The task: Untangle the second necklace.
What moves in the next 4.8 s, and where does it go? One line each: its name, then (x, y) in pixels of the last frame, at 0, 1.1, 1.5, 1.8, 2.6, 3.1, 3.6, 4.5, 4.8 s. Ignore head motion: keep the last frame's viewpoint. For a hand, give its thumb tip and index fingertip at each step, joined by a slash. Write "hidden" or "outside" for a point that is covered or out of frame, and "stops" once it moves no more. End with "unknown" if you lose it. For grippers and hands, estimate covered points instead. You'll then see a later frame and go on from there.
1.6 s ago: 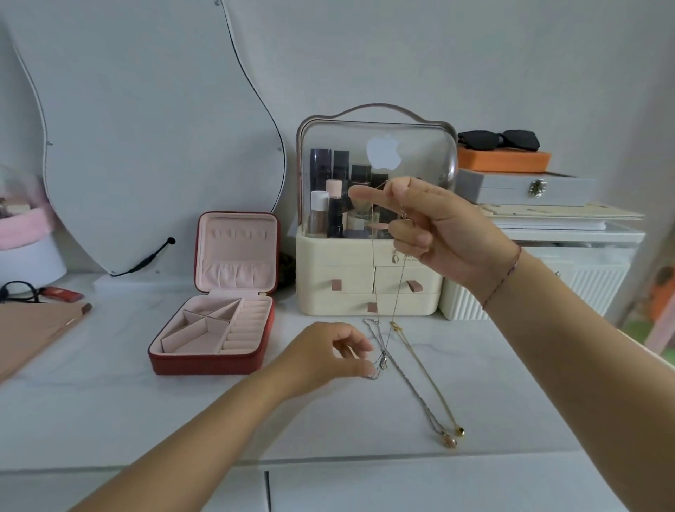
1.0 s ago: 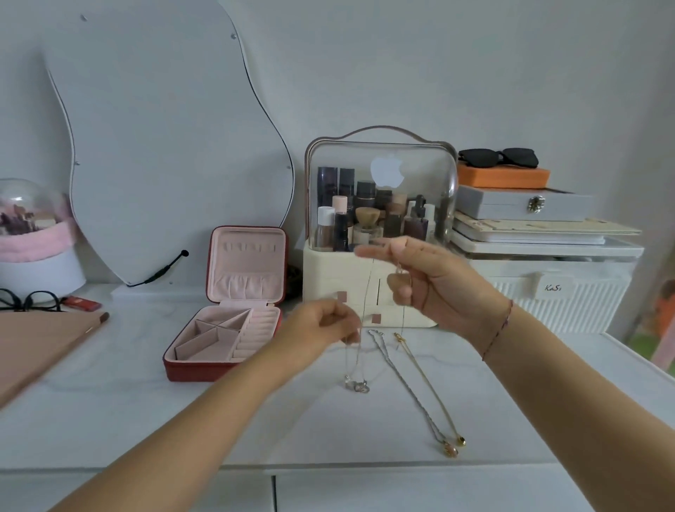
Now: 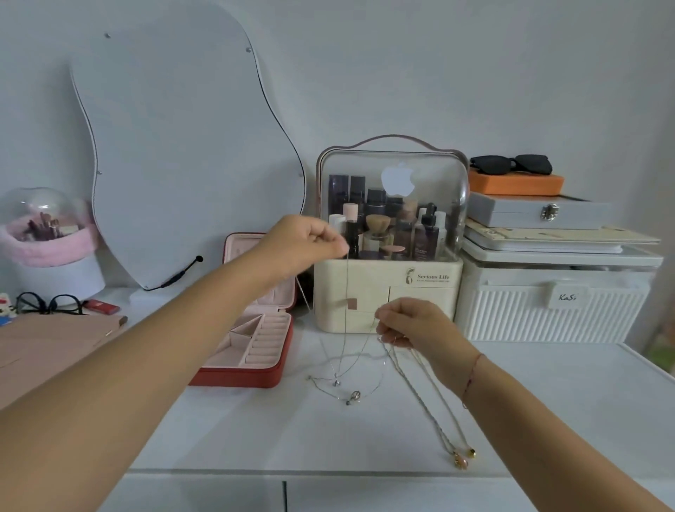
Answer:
thin silver necklace with oval pendant: (353, 354) (389, 277) (398, 307) (394, 303) (402, 296) (370, 304) (359, 300) (365, 271) (383, 277)
silver necklace with small crystal pendant: (316, 348) (343, 386) (360, 394) (380, 398) (362, 392) (322, 373) (322, 375) (344, 381) (344, 381)
left hand: (349, 245)/(349, 247) (372, 362)/(372, 342) (357, 366)/(362, 366) (373, 389)/(373, 367) (381, 364)/(381, 366) (328, 317)/(328, 319) (319, 303)/(325, 307) (319, 299)/(323, 305) (367, 377)/(370, 361)
right hand: (380, 314)/(374, 319) (408, 185)/(406, 194) (398, 213)/(399, 223) (397, 216)/(396, 226) (403, 208)/(401, 214) (382, 232)/(378, 240) (385, 235)/(381, 242) (390, 205)/(393, 213) (390, 195)/(393, 202)

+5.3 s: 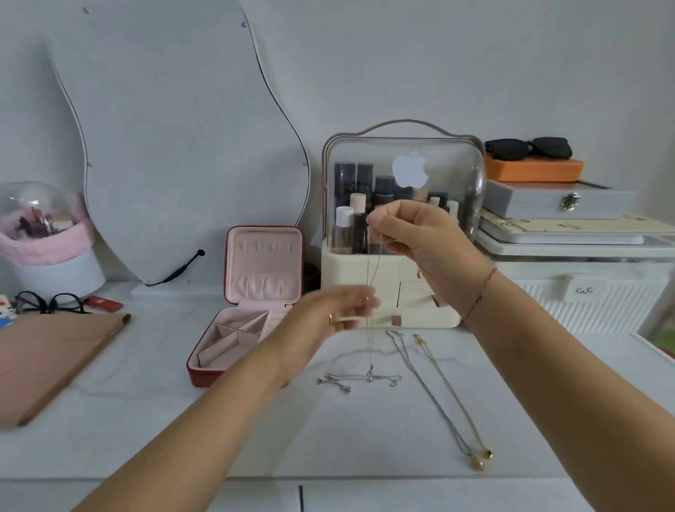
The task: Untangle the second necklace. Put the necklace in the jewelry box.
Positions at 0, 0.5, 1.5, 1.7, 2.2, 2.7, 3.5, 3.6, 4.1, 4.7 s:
thin silver necklace with oval pendant: (371, 296) (390, 314) (420, 392) (424, 403) (446, 409) (441, 407) (416, 396) stops
silver necklace with small crystal pendant: (353, 379) (353, 379) (353, 379) (353, 379) (353, 379) (353, 379) (363, 375) (366, 376) (374, 373) (349, 375)
left hand: (360, 297)/(375, 292) (405, 234)/(407, 237) (349, 302)/(347, 301) (352, 312)/(353, 313) (369, 323)/(373, 321) (385, 352)/(385, 332) (357, 394)/(358, 375) (363, 390)/(359, 368) (369, 416)/(368, 363) (325, 392)/(340, 354)
right hand: (370, 218)/(370, 228) (409, 249)/(392, 254) (444, 454)/(449, 462) (446, 454)/(450, 459) (449, 455)/(442, 433) (452, 473)/(439, 443) (432, 450)/(420, 418) (416, 424)/(410, 398) (403, 424)/(394, 374) (335, 409)/(333, 374)

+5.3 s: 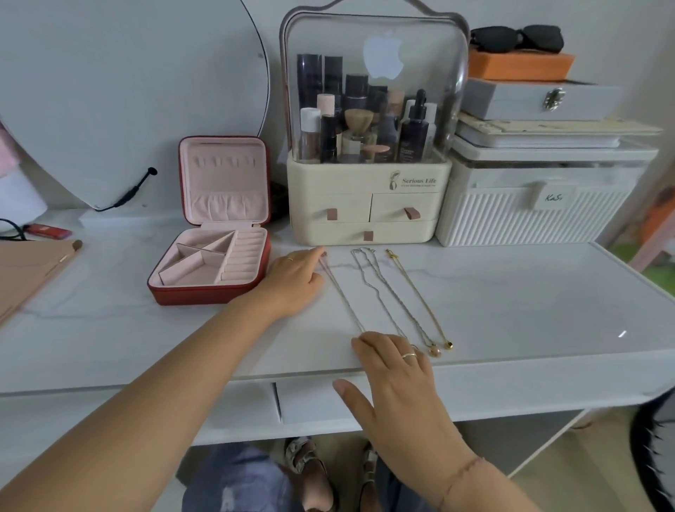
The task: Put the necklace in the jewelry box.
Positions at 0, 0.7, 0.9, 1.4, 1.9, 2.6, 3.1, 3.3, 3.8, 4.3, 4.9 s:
silver necklace with small crystal pendant: (345, 299) (359, 307) (357, 305) (363, 314) stops
red jewelry box with pink lining: (215, 231) (215, 231) (215, 231) (215, 231) (215, 231) (215, 231) (215, 231) (215, 231) (217, 234) (234, 275) (252, 279)
left hand: (315, 269)/(322, 243) (323, 261)/(332, 247) (321, 262)/(330, 244) (361, 264)/(367, 247) (356, 262)/(355, 240) (379, 262)/(379, 244) (394, 261)/(397, 243) (361, 263)/(367, 246) (173, 242)/(192, 252) (174, 307)/(190, 284) (194, 229)/(215, 237)
right hand: (338, 374)/(353, 362) (359, 402)/(368, 361) (357, 384)/(366, 355) (396, 366)/(393, 350) (392, 369)/(389, 343) (416, 365)/(418, 338) (434, 352)/(438, 321) (397, 337)/(401, 296) (232, 264)/(241, 239) (275, 322)/(272, 288) (328, 251)/(336, 257)

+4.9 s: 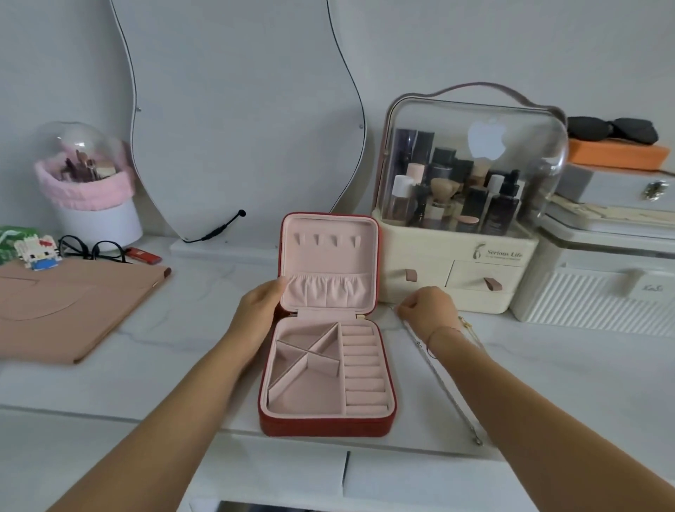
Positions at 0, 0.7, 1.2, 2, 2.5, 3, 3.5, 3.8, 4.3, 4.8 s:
silver necklace with small crystal pendant: (441, 382) (425, 374) (357, 288) (307, 267) (303, 269) (300, 276) (302, 263) (314, 275) (308, 278) (299, 255)
left hand: (285, 275)/(300, 283) (290, 271)/(282, 263) (362, 268)/(358, 264) (288, 214)/(287, 223) (286, 226)/(281, 228) (280, 267)/(281, 263) (266, 285)/(279, 285) (294, 267)/(304, 262) (299, 267)/(300, 288) (300, 273)/(298, 288)
right hand: (401, 310)/(414, 319) (402, 279)/(400, 295) (352, 240)/(355, 259) (318, 226)/(316, 230) (322, 231)/(322, 239) (308, 265)/(308, 283) (304, 295)/(298, 304) (329, 309)/(322, 323) (330, 300)/(320, 316) (310, 226)/(298, 238)

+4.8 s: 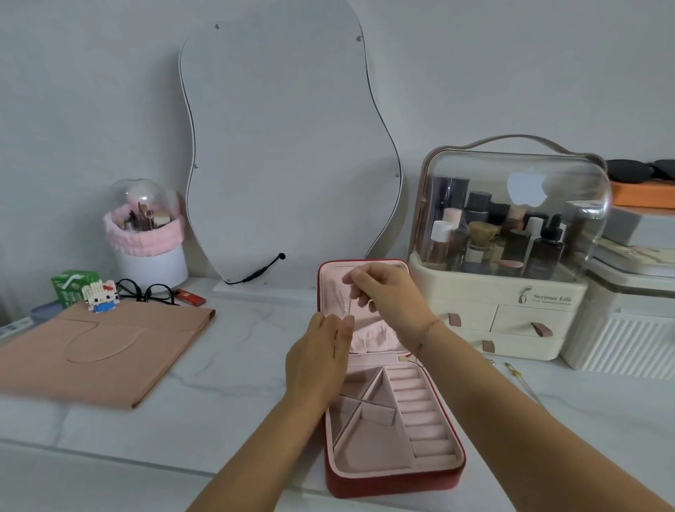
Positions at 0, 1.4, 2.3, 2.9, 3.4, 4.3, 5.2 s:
thin silver necklace with oval pendant: hidden (512, 436) (517, 441) (463, 394) (445, 284) (360, 320) (359, 318)
left hand: (349, 321)/(343, 333) (312, 314)/(324, 317) (318, 314)/(329, 325) (431, 310)/(439, 299) (417, 241)/(425, 240) (348, 273)/(350, 282) (372, 337)/(370, 348)
right hand: (356, 273)/(345, 284) (466, 368)/(483, 379) (468, 365)/(474, 384) (460, 315)/(452, 306) (437, 211)/(430, 205) (381, 279)/(381, 283) (362, 327)/(358, 343)

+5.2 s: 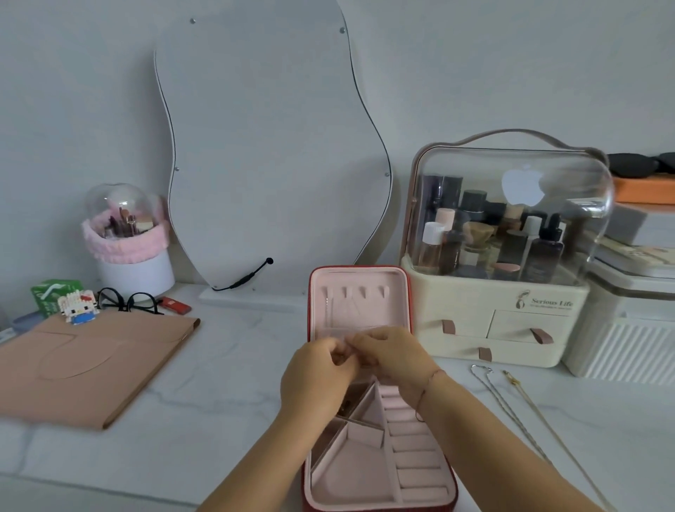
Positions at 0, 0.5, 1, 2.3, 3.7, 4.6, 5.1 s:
thin silver necklace with oval pendant: (346, 327) (368, 348) (351, 299) (344, 307) stops
silver necklace with peach pendant: (517, 422) hidden hidden (550, 462) (390, 335) (387, 335) (406, 347)
left hand: (359, 348)/(357, 360) (338, 325)/(343, 329) (349, 327)/(341, 344) (341, 328)/(346, 336) (355, 278)/(358, 287) (382, 348)/(391, 356) (360, 327)/(358, 337)
right hand: (349, 338)/(345, 354) (386, 354)/(386, 372) (381, 269)/(368, 279) (496, 377)/(512, 388) (386, 272)/(391, 280) (376, 321)/(369, 341) (416, 352)/(405, 371)

